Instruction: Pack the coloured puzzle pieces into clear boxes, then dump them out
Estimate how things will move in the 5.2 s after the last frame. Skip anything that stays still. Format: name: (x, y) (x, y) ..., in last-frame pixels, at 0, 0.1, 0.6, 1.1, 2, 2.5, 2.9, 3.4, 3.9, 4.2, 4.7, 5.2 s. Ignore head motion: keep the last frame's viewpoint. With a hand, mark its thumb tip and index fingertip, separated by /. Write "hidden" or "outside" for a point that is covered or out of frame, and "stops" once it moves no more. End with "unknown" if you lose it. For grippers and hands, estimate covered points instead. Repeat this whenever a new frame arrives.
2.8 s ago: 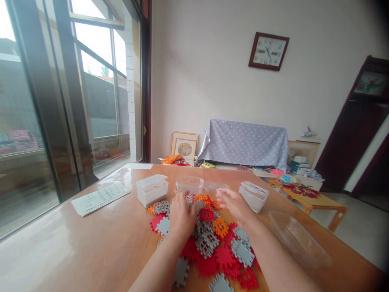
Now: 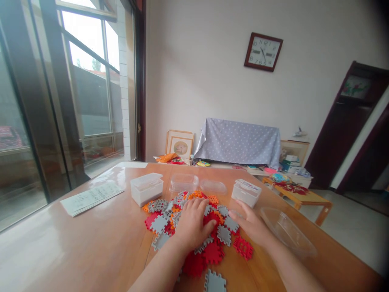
left hand: (213, 223)/(211, 203) (221, 237)/(215, 208) (221, 240)/(214, 217) (215, 235)/(213, 218) (195, 206)/(198, 205) (191, 203)/(193, 199) (218, 239)/(211, 213) (208, 223)/(205, 216) (197, 207)/(200, 205) (189, 202)/(193, 197) (188, 202)/(191, 199) (181, 196)/(181, 194)
right hand: (233, 214)/(234, 200) (233, 233)/(235, 208) (235, 231)/(230, 220) (226, 225)/(223, 214) (220, 196)/(222, 204) (222, 198)/(218, 199) (224, 259)/(222, 223) (232, 227)/(228, 215) (209, 197)/(211, 193) (201, 193)/(206, 185) (210, 257)/(209, 241) (209, 282)/(208, 264)

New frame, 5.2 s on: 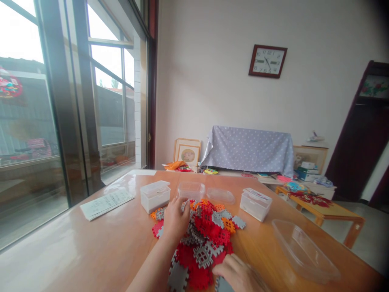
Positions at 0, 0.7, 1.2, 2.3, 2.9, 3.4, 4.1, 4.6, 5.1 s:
pile of red, grey and orange puzzle pieces: (198, 238) (195, 235) (195, 236) (201, 232) (201, 237) (199, 235) (201, 237) (201, 243) (211, 242)
right hand: outside/(216, 277) (201, 235)/(204, 213) (200, 239)/(203, 216) (199, 239)/(206, 212) (215, 220)/(216, 209) (235, 219)/(235, 214) (237, 214)/(237, 201) (221, 219)/(220, 206) outside/(174, 264)

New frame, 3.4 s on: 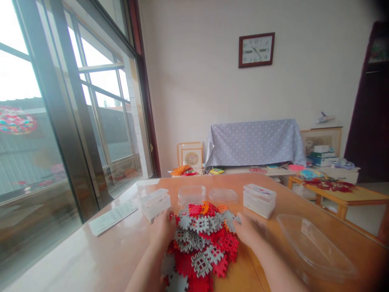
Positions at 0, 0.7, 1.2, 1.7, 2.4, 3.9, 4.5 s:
pile of red, grey and orange puzzle pieces: (201, 241) (201, 243) (198, 250) (206, 248) (208, 244) (210, 240) (205, 238)
left hand: (174, 217)/(175, 216) (173, 208)/(172, 206) (153, 228)/(154, 233) unknown
right hand: (237, 220)/(238, 214) (238, 214)/(237, 200) (217, 222)/(217, 209) outside/(170, 275) (183, 288)/(178, 253) (204, 229)/(199, 222) (223, 212)/(222, 203)

